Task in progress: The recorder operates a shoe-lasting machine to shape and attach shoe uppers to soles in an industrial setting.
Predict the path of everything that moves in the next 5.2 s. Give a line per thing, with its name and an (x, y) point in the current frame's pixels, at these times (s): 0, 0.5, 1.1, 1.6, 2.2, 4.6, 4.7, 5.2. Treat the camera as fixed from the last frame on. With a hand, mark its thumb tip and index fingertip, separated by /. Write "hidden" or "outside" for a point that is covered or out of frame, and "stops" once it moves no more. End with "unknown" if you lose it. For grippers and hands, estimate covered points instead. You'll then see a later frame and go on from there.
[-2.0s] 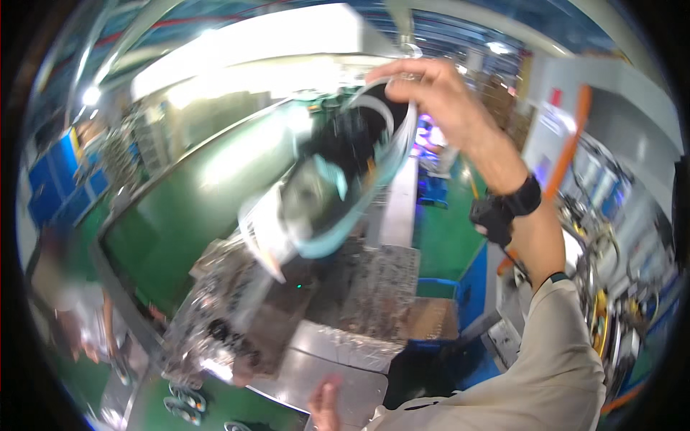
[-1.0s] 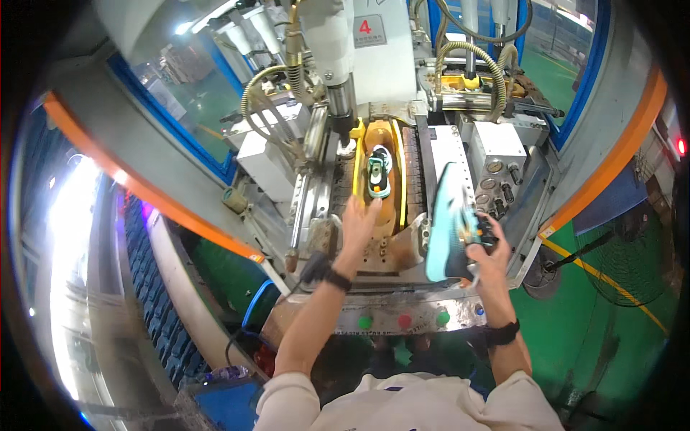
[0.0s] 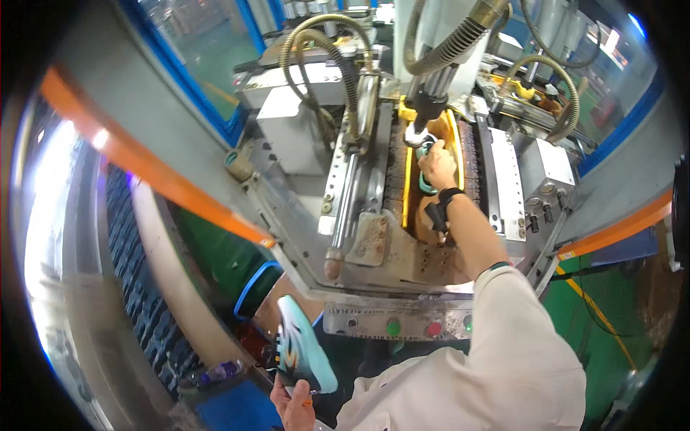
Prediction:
black and turquoise sneaker: (301, 348) (336, 412) outside outside outside hidden outside outside
left hand: (305, 379)/(297, 366) (345, 418)/(344, 409) outside outside outside outside outside outside
right hand: (427, 158)/(438, 148) (373, 321)/(368, 318) (378, 284)/(374, 276) (279, 373)/(278, 364) unknown

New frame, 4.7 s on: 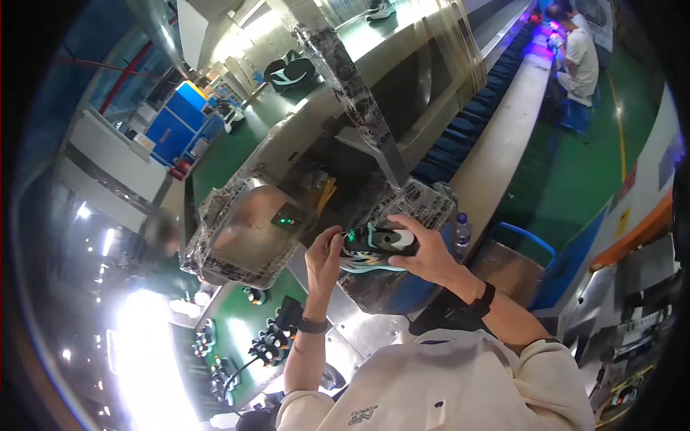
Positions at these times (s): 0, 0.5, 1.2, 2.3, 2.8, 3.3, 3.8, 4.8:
black and turquoise sneaker: (375, 247) (359, 250) (441, 324) hidden hidden hidden hidden hidden
black and turquoise sneaker: hidden hidden hidden hidden (603, 386) (512, 406) (377, 370) (249, 286)
left hand: (340, 236)/(341, 229) (349, 248)/(354, 236) (418, 316)/(422, 281) unknown
right hand: (389, 262)/(393, 216) (379, 258)/(372, 235) (433, 324)/(473, 291) unknown

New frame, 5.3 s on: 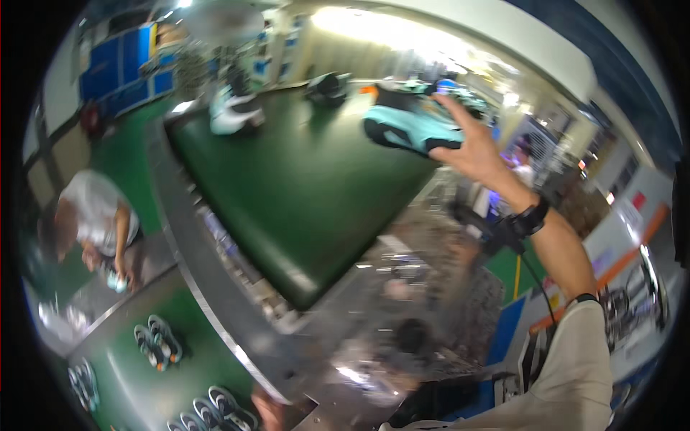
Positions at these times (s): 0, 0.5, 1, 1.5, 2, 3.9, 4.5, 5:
black and turquoise sneaker: (415, 121) (534, 350) (576, 409) hidden (572, 429) hidden hidden hidden
black and turquoise sneaker: hidden hidden (597, 423) (566, 409) (567, 417) (234, 398) (281, 404) (378, 400)
left hand: (275, 387)/(260, 375) (508, 337)/(525, 344) (574, 412)/(578, 394) (558, 419)/(560, 404) (566, 418)/(564, 416) (244, 403)/(231, 405) (149, 157)/(125, 152) (239, 139)/(227, 101)
right hand: (440, 154)/(442, 97) (557, 343)/(570, 324) (571, 418)/(573, 411) unknown

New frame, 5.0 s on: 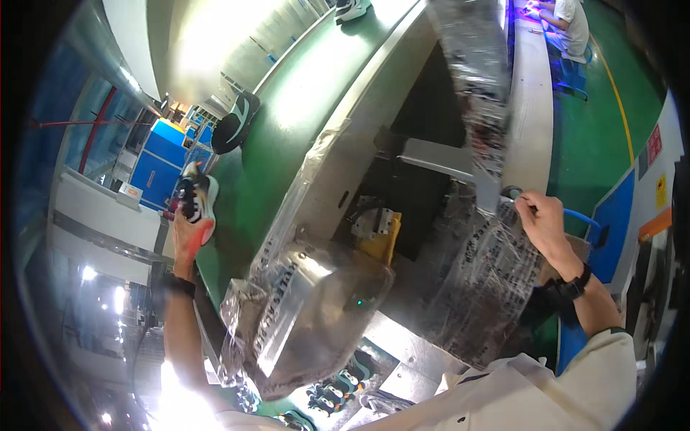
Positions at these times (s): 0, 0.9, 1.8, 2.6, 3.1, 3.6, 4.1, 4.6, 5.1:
black and turquoise sneaker: (196, 201) (493, 303) (560, 340) hidden hidden hidden hidden hidden hidden
left hand: (203, 222)/(186, 206) (468, 325)/(460, 281) (504, 351)/(484, 302) unknown
right hand: (519, 199)/(521, 199) (504, 301)/(487, 263) (546, 333)/(565, 292) unknown

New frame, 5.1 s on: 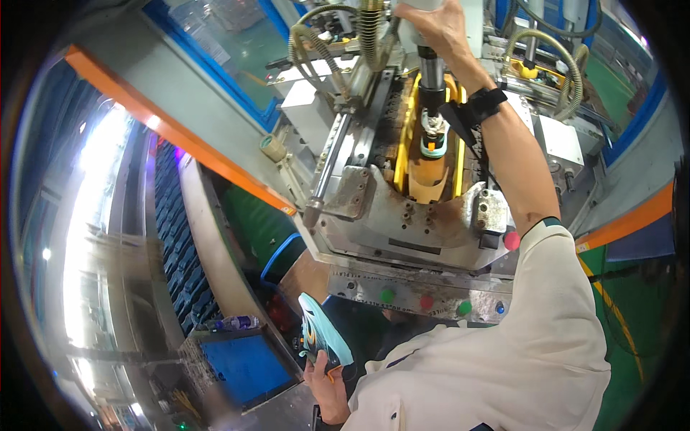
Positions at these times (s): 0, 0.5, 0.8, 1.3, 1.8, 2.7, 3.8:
black and turquoise sneaker: hidden hidden hidden hidden hidden outside (438, 131)
black and turquoise sneaker: (322, 336) (307, 403) outside outside outside hidden hidden
black and turquoise sneaker: hidden outside outside outside outside (175, 423) (556, 199)
left hand: (322, 355)/(316, 345) (324, 399)/(326, 397) outside outside outside outside/(195, 406) (448, 153)/(427, 142)
right hand: (403, 7)/outside (235, 111)/(231, 99) (201, 176)/(191, 169) outside (138, 426)/(135, 429) (134, 410)/(130, 404) (557, 228)/(573, 207)

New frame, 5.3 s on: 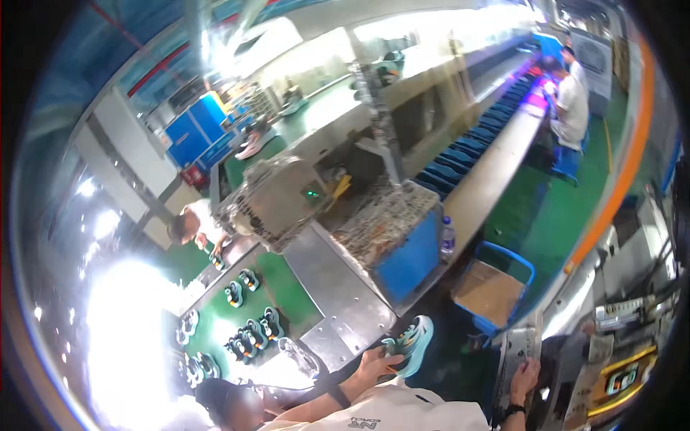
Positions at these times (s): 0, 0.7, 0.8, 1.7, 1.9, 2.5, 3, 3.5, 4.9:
black and turquoise sneaker: (410, 345) (274, 291) (271, 282) (255, 275) stops
black and turquoise sneaker: hidden hidden hidden hidden hidden hidden hidden (625, 371) (391, 344)
black and turquoise sneaker: hidden (328, 91) (328, 91) (292, 108) (306, 85) (496, 226) hidden hidden (623, 377)
left hand: (402, 357)/(402, 352) (280, 295)/(280, 298) (278, 286)/(276, 290) (283, 292)/(288, 289) (340, 291)/(347, 282) (472, 232)/(488, 216) (611, 387)/(612, 373) (618, 377)/(619, 367) (387, 352)/(387, 351)
right hand: (525, 366)/(528, 361) (292, 112)/(263, 108) (278, 113)/(251, 115) (271, 114)/(267, 104) (272, 97)/(273, 79) (483, 240)/(519, 226) unknown

